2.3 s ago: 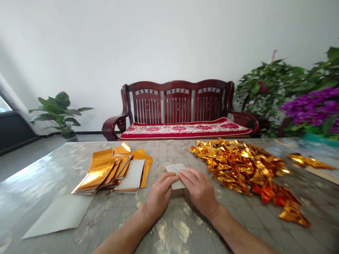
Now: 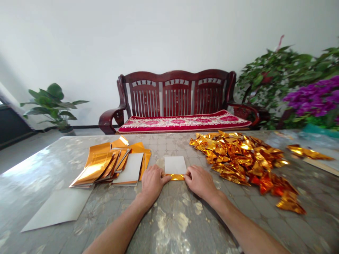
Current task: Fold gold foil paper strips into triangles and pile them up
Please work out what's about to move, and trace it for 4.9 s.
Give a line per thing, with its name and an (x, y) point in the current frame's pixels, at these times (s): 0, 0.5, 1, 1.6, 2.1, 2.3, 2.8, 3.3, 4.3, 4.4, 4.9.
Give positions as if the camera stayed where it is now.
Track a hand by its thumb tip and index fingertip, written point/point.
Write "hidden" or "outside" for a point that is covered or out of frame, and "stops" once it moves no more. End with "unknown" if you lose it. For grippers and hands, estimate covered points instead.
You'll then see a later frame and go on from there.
gold foil paper sheet with white back: (175, 168) (175, 168) (175, 168) (175, 168) (173, 168) (166, 173) (175, 190) (172, 199) (178, 169) stops
left hand: (170, 176)/(163, 179) (170, 176)/(163, 179) (171, 176)/(168, 172) (172, 187)/(176, 182) (170, 189)/(173, 188) (178, 193)/(178, 192) (173, 178)/(175, 174) (171, 182)/(169, 177) (170, 175)/(171, 177) (172, 178)/(172, 179) (171, 177)/(170, 182)
right hand: (188, 174)/(189, 177) (188, 175)/(190, 177) (186, 175)/(186, 174) (183, 182)/(180, 181) (198, 176)/(192, 179) (192, 175)/(188, 174) (178, 179)/(176, 175) (181, 188)/(181, 182) (185, 174)/(184, 176) (184, 176)/(183, 177) (184, 177)/(185, 179)

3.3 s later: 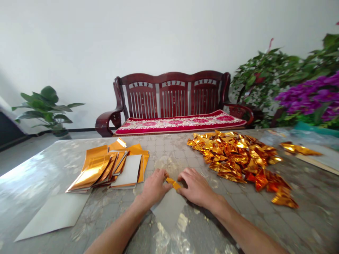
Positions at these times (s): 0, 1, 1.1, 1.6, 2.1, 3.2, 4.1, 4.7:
gold foil paper sheet with white back: (171, 200) (176, 169) (176, 169) (174, 169) (174, 170) (174, 170) (173, 170) (174, 176)
left hand: (169, 183)/(167, 178) (169, 176)/(170, 177) (170, 178)/(171, 180) (170, 178)/(168, 183) (168, 175)/(164, 182) (169, 177)/(173, 173) (166, 191)/(172, 189) (178, 190)/(177, 195)
right hand: (180, 188)/(180, 182) (183, 175)/(182, 176) (182, 176)/(182, 177) (183, 177)/(183, 179) (184, 174)/(182, 174) (182, 175)/(182, 174) (191, 179)/(185, 181) (186, 175)/(187, 174)

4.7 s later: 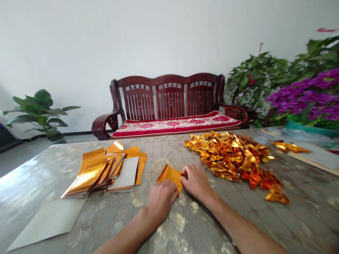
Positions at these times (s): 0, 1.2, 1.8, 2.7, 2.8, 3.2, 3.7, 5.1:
left hand: (176, 191)/(174, 195) (170, 180)/(170, 184) (168, 181)/(168, 185) (167, 179)/(162, 183) (167, 180)/(161, 183) (172, 185)/(174, 186) (168, 194)/(174, 189) (167, 185)/(172, 171)
right hand: (184, 176)/(184, 175) (178, 178)/(179, 180) (179, 180)/(179, 182) (182, 177)/(179, 176) (182, 178)/(179, 176) (178, 179)/(177, 181) (186, 178)/(184, 184) (178, 179)/(172, 180)

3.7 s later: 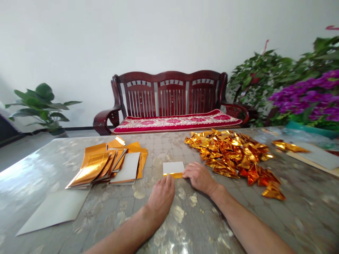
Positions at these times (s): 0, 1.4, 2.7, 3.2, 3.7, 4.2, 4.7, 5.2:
gold foil paper sheet with white back: (174, 170) (173, 176) (175, 181) (174, 176) (172, 172) stops
left hand: (168, 188)/(174, 184) (168, 180)/(172, 166) (168, 182)/(170, 183) (170, 185)/(169, 185) (167, 175)/(166, 181) (163, 175)/(161, 179) stops
right hand: (187, 173)/(184, 179) (179, 174)/(173, 175) unknown

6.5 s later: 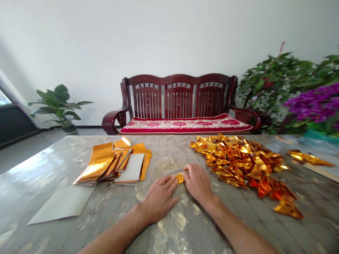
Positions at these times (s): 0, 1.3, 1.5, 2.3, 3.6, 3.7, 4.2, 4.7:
left hand: (179, 199)/(181, 181) (170, 189)/(176, 190) (169, 187)/(175, 189) (172, 181)/(172, 182) (169, 180)/(171, 183) (168, 181)/(171, 183) (171, 179)/(170, 183) (170, 178)/(169, 182)
right hand: (185, 171)/(186, 171) (181, 182)/(178, 182) (181, 183)/(178, 184) (177, 180)/(178, 182) (178, 177)/(179, 181) stops

